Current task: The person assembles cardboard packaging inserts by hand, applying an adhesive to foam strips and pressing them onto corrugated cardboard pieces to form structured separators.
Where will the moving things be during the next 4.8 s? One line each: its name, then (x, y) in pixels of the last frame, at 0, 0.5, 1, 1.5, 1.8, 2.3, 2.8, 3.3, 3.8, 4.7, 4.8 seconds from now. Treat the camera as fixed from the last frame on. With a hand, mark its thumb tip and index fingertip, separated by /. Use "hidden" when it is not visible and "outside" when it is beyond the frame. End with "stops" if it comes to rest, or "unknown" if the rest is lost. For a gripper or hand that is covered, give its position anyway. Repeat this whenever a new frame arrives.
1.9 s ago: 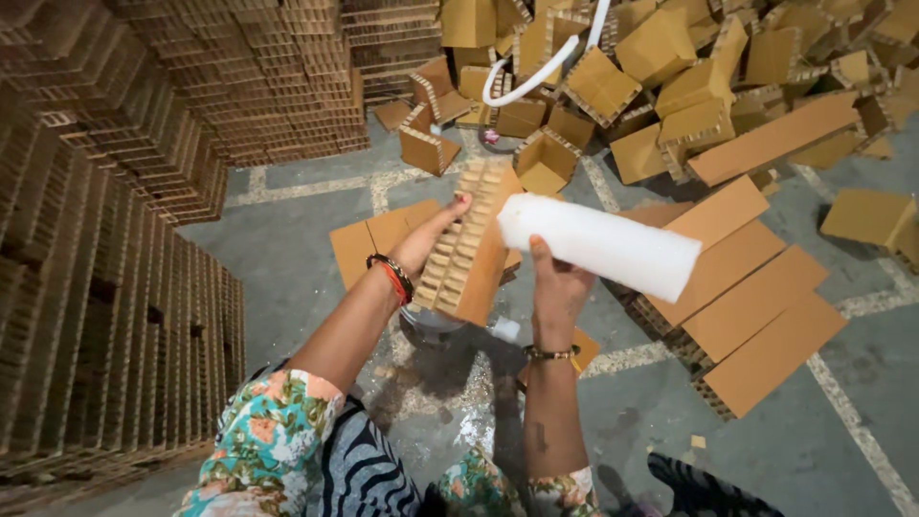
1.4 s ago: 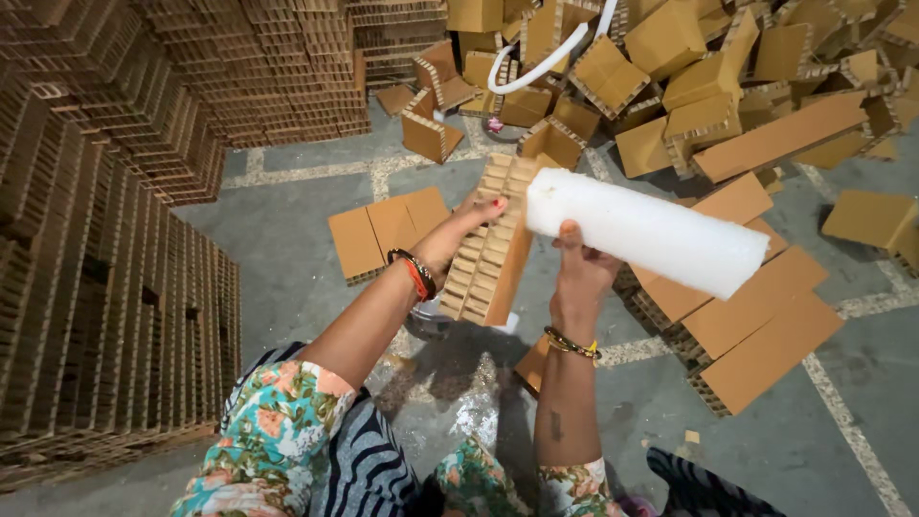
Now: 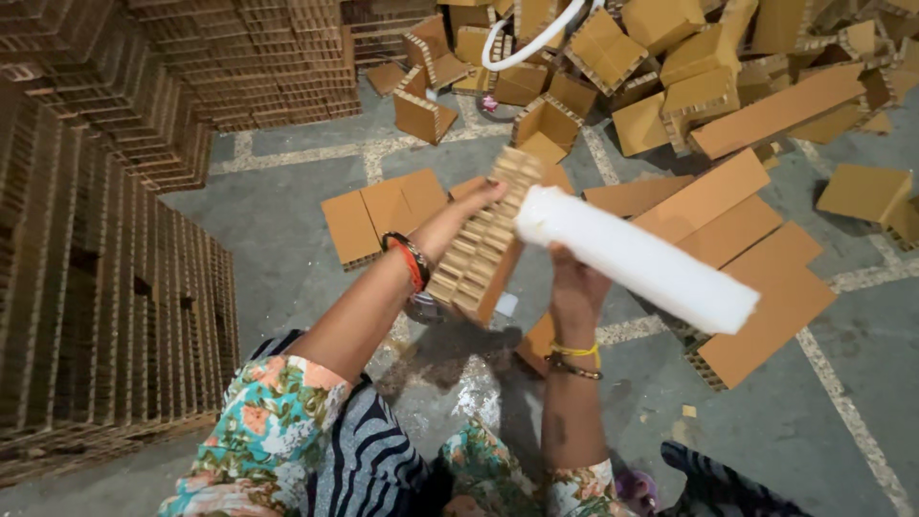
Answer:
short honeycomb cardboard block: (487, 237) (493, 242) (446, 152) (477, 242) (486, 267) (479, 243) (450, 198) (503, 194) (402, 136) (408, 142) (421, 161)
white foam block: (636, 258) (669, 235) (579, 241) (647, 243) (680, 246) (625, 242) (571, 247) (504, 267) (503, 281) (498, 293) (528, 262)
left hand: (499, 184)/(520, 198) (503, 183)/(525, 207) (423, 101)/(452, 119) (478, 188)/(500, 205) (511, 225)/(520, 225) (485, 180)/(509, 198) (444, 139)/(466, 150) (509, 231)/(527, 161) (368, 94)/(405, 95) (362, 95)/(418, 101) (389, 111)/(432, 122)
right hand: (555, 240)/(568, 216) (589, 217)/(609, 202) (512, 252)/(522, 230) (570, 228)/(593, 213) (595, 227)/(631, 210) (555, 233)/(566, 217) (507, 258)/(518, 232) (518, 243)/(489, 261) (491, 267)/(494, 248) (491, 310)/(494, 284) (501, 289)/(509, 269)

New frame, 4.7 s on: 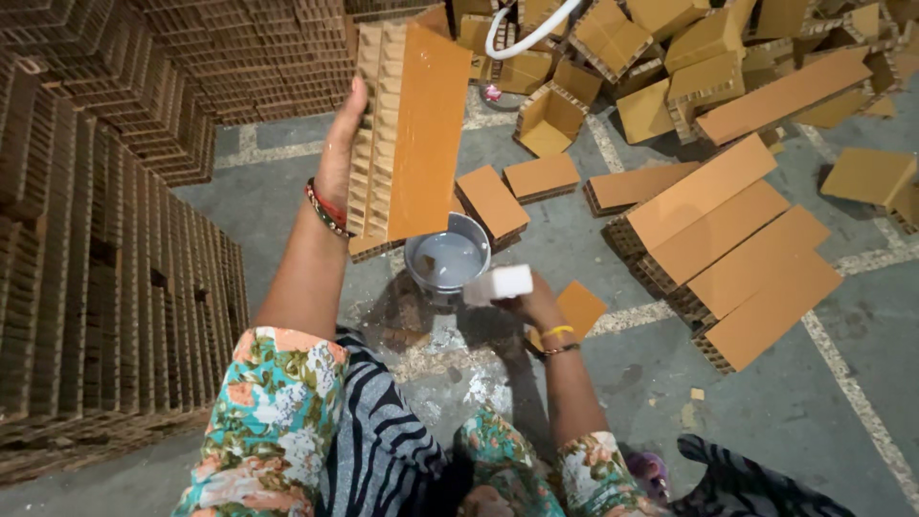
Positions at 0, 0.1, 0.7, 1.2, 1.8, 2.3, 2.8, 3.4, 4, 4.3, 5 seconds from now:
short honeycomb cardboard block: (406, 132) (420, 151) (433, 163) (399, 134) (432, 113) (491, 211) (663, 237) (754, 311) (749, 334) (727, 372) (715, 309)
white foam block: (498, 284) (528, 253) (550, 241) (495, 267) (482, 314) stops
long honeycomb cardboard strip: (771, 310) (771, 310) (771, 310) (771, 310) (771, 310) (771, 310) (771, 310) (771, 310) (786, 265) (790, 299) (664, 225)
left hand: (359, 83)/(416, 90) (386, 100)/(430, 112) (419, 103)/(451, 118) (367, 84)/(387, 73) (373, 63)/(430, 51) (461, 163)/(480, 168) (465, 224)/(473, 195) (450, 280)/(462, 251) (480, 309)/(493, 286) (492, 316)/(505, 298) (526, 283)/(529, 251)
right hand: (491, 301)/(494, 275) (501, 281)/(509, 261) (490, 253)/(503, 224) (483, 294)/(504, 280) (502, 307)/(504, 293) (524, 235)/(493, 216) (696, 253)/(657, 242) (724, 297)/(775, 323) (726, 325)/(761, 353) (735, 383)/(721, 350) (721, 340)/(712, 293)

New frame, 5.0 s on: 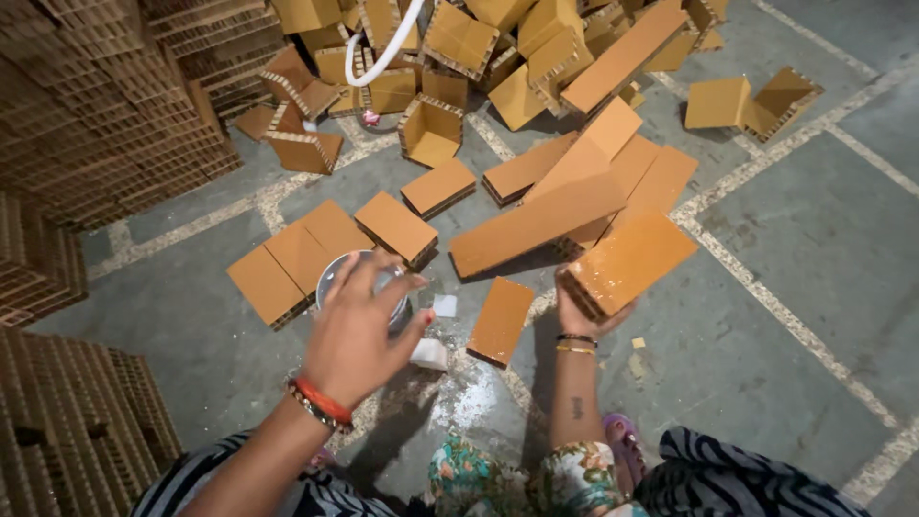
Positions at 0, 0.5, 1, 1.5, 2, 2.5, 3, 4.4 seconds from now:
short honeycomb cardboard block: (629, 266) (491, 178) (458, 255) (464, 269) (469, 267) (498, 273) (570, 81) (386, 224)
long honeycomb cardboard strip: (538, 227) (538, 227) (509, 226) (515, 239) (516, 240) (544, 258) (448, 130) outside
left hand: (426, 317)/(419, 284) (436, 315)/(439, 288) (418, 275)/(418, 251) (399, 267)/(401, 243) (404, 270)/(407, 249) (401, 278)/(401, 260) (386, 274)/(371, 224) (361, 298)/(286, 220)
right hand: (643, 293)/(621, 251) (504, 219)/(502, 170) (457, 269)/(441, 258) (473, 288)/(449, 269) (488, 298)/(453, 267) (502, 286)/(473, 263) (533, 164)/(592, 94) (397, 278)/(394, 211)

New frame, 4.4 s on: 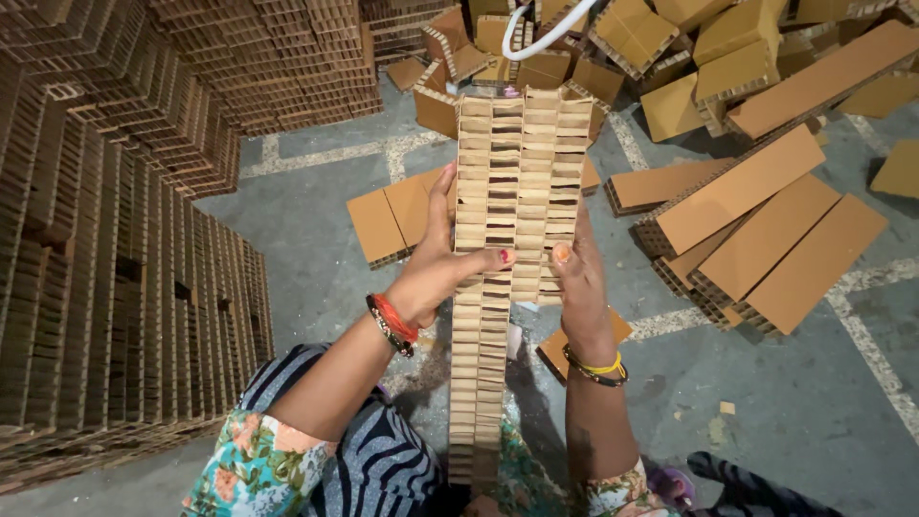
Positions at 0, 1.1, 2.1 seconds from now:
left hand: (509, 256)/(452, 165) (508, 253)/(448, 156) (504, 244)/(447, 147)
right hand: (558, 246)/(559, 184) (557, 247)/(557, 189) (602, 261)/(576, 176)

